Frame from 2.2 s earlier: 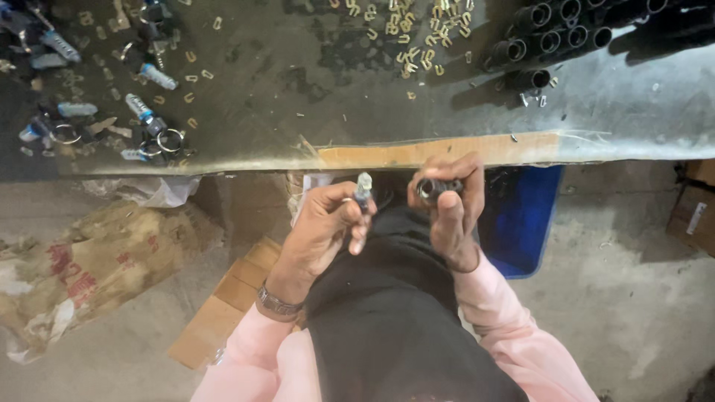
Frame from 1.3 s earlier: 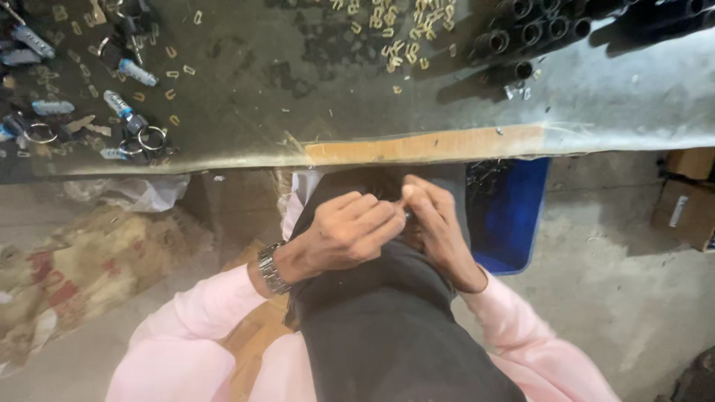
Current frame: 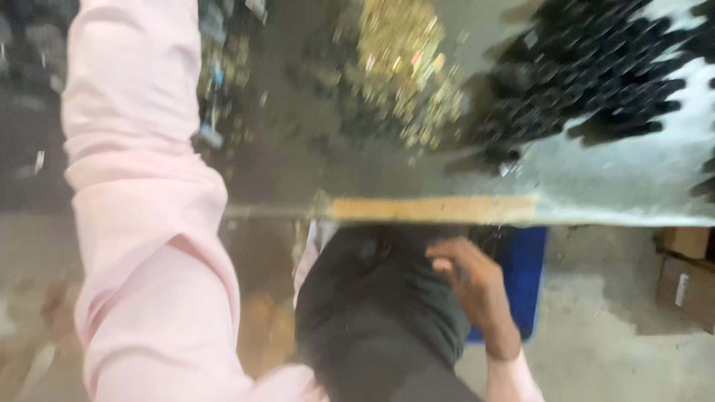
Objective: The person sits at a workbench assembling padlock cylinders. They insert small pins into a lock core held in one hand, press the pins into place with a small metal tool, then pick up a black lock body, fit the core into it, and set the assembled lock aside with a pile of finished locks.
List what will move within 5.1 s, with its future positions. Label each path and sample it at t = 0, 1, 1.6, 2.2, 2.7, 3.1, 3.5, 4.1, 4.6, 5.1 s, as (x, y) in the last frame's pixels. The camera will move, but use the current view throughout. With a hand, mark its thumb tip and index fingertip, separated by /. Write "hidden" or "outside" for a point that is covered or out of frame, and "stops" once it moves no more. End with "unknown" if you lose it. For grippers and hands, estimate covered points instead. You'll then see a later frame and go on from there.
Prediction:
silver lock core with key: hidden hidden hidden hidden (424, 238) (432, 255) (433, 241) (425, 240) (412, 244) (409, 246)
right hand: (434, 265)/(435, 252) (433, 271)/(423, 275) (406, 267)/(399, 272) (378, 228)/(342, 230) (437, 241)/(415, 235) (432, 258)/(438, 247) (425, 249)/(436, 236) (435, 243)/(417, 235) (425, 251)/(413, 247) (421, 251)/(411, 248)

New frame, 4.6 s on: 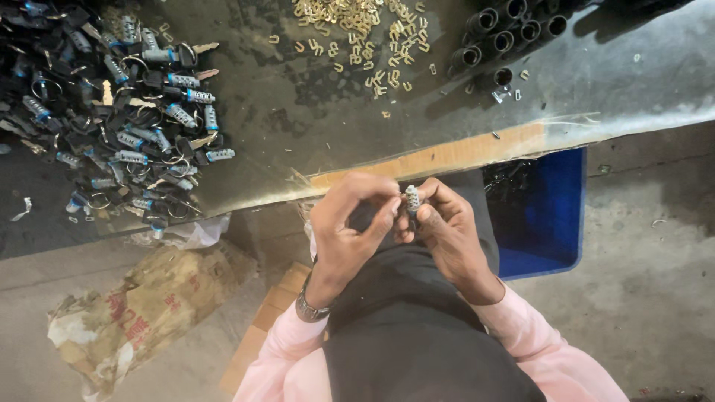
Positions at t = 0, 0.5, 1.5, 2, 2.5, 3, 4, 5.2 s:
silver lock core with key: (412, 202) (410, 205) (406, 218) (380, 207) (387, 222) hidden hidden hidden
black tubular lock body: (497, 79) (497, 79) (497, 79) (497, 79) (436, 214) (415, 232) hidden hidden
silver lock core with key: (219, 155) (219, 155) (219, 155) (219, 155) (219, 155) (219, 155) (212, 155) (427, 209)
left hand: (394, 201)/(390, 188) (391, 206)/(388, 196) (401, 219)/(402, 201) (382, 212)/(389, 194) (375, 226)/(387, 225) (393, 245)/(398, 239) (216, 168)/(231, 143) (383, 163)/(352, 104)
right hand: (426, 207)/(415, 204) (423, 208)/(413, 206) (413, 226)/(416, 219) (475, 94)/(510, 74) (460, 208)/(438, 202) (427, 209)/(429, 224) (540, 183)/(546, 178) (434, 214)/(407, 207)

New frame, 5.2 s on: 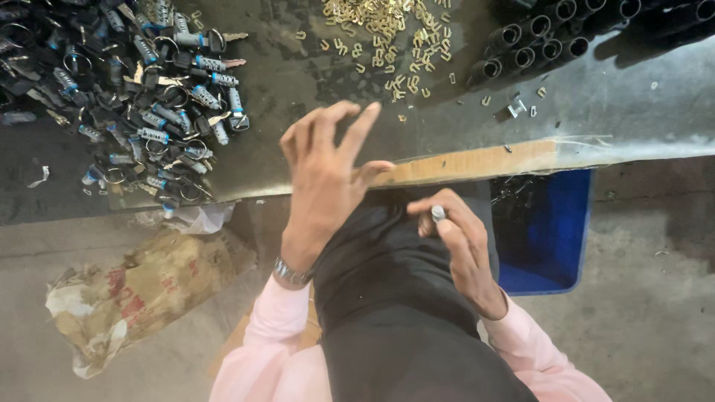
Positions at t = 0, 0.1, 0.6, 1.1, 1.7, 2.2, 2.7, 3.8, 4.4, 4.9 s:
silver lock core with key: (437, 216) (431, 208) (419, 210) (431, 204) (424, 213) (421, 210) (423, 211) (369, 211) (414, 215) (412, 214)
black tubular lock body: (485, 71) (485, 71) (485, 71) (485, 71) (485, 71) (485, 71) (485, 71) (484, 113) (444, 221) (439, 221)
small brass clip: hidden hidden hidden hidden (392, 199) (409, 208) hidden hidden hidden hidden
left hand: (397, 166)/(373, 106) (415, 168)/(391, 98) (419, 184)/(394, 106) (366, 199)/(362, 196) (384, 201)/(384, 193) (399, 214)/(398, 203) (411, 215)/(409, 200) (364, 215)/(381, 190) (401, 218)/(402, 214) (401, 217)/(397, 212)
right hand: (442, 221)/(417, 212) (430, 217)/(414, 197) (414, 219)/(415, 197) (427, 215)/(435, 200) (433, 217)/(415, 208) (430, 221)/(425, 209) (422, 224)/(428, 218) (471, 130)/(504, 113) (465, 213)/(446, 212) (458, 197)/(437, 214)

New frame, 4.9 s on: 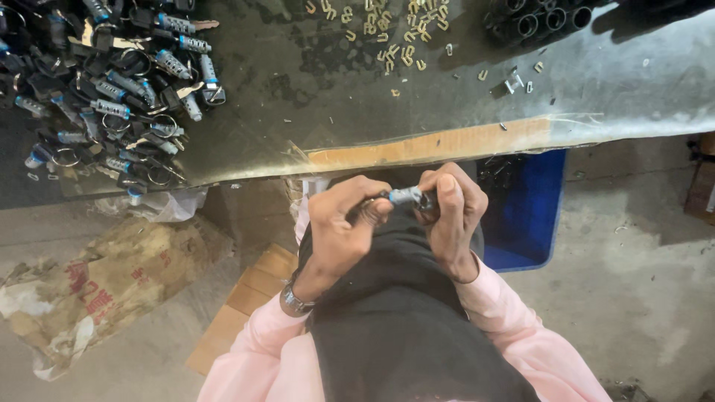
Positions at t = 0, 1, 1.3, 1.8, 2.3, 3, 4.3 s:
silver lock core with key: (403, 195) (415, 204) hidden hidden hidden hidden hidden
black tubular lock body: (430, 202) (437, 204) (428, 207) (460, 214) hidden hidden hidden
silver lock core with key: (208, 70) (208, 70) (208, 70) (208, 70) (208, 70) (476, 205) (420, 184)
left hand: (390, 199)/(386, 194) (395, 207)/(394, 202) (401, 220)/(407, 214) (437, 220)/(443, 201) (222, 105)/(213, 96) (427, 135)/(413, 69) (404, 183)/(406, 175)
right hand: (450, 177)/(426, 195) (451, 176)/(431, 194) (430, 178)/(425, 204) (477, 188)/(468, 208) (490, 198)/(489, 184) (450, 199)/(441, 171) (420, 199)/(422, 190)

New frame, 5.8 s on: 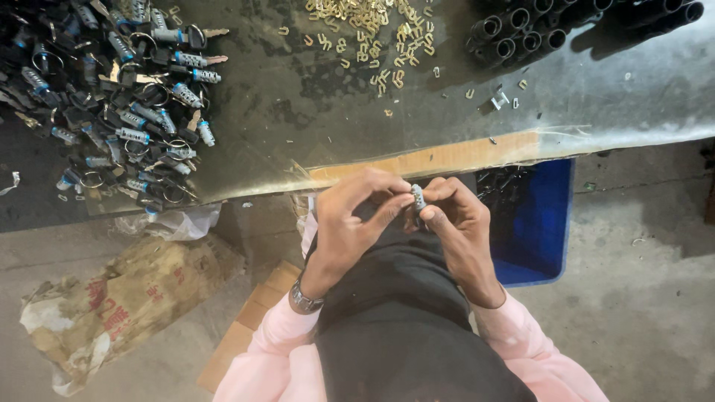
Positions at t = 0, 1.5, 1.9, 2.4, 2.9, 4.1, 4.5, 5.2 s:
silver lock core with key: (418, 198) (401, 200) (429, 202) hidden hidden hidden hidden hidden
black tubular lock body: (551, 42) (489, 200) (458, 206) (439, 217) hidden hidden hidden hidden
silver lock core with key: (187, 96) (187, 96) (187, 96) (187, 96) (180, 95) (413, 200) (421, 188) (407, 197)
left hand: (407, 199)/(403, 186) (391, 208)/(399, 206) (414, 207)/(408, 198) (421, 232)/(431, 221) (213, 108)/(215, 90) (366, 109)/(345, 55) (379, 189)/(361, 139) (360, 181)/(352, 176)
right hand: (423, 209)/(428, 204) (519, 200)/(487, 183) (480, 187)/(464, 190) (444, 191)/(444, 209) (544, 189)/(541, 182) (406, 209)/(390, 201) (424, 198)/(400, 187) (404, 208)/(407, 188)

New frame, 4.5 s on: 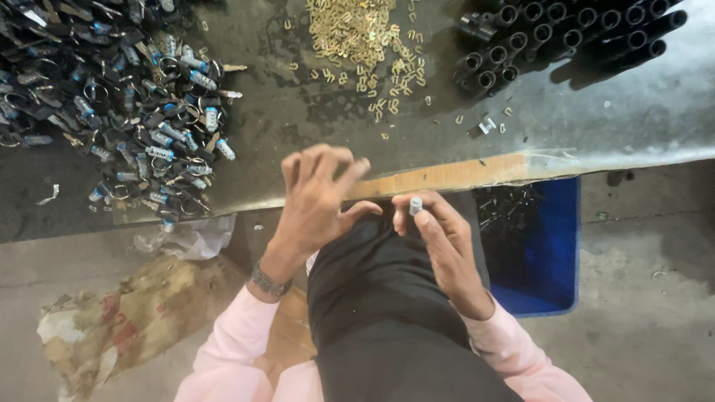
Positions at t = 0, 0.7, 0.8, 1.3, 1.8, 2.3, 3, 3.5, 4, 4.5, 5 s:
silver lock core with key: (416, 207) (405, 216) (406, 212) (401, 215) (408, 209) (436, 203) (416, 215) (413, 213) (414, 213) (413, 241) (376, 215)
left hand: (380, 208)/(362, 162) (361, 201)/(353, 196) (362, 198)/(354, 189) (367, 203)/(364, 196) (372, 195)/(371, 189) (387, 209)/(384, 184) (400, 213)/(398, 205) (396, 211)/(392, 199) (402, 215)/(397, 206) (411, 244)/(410, 223) (377, 219)/(387, 205)
right hand: (419, 216)/(398, 207) (402, 227)/(406, 208) (409, 222)/(405, 210) (411, 223)/(405, 213) (423, 217)/(417, 211) (448, 212)/(444, 206) (427, 226)/(421, 217) (425, 223)/(420, 216) (425, 224)/(420, 217) (428, 247)/(429, 240) (504, 101)/(526, 76)

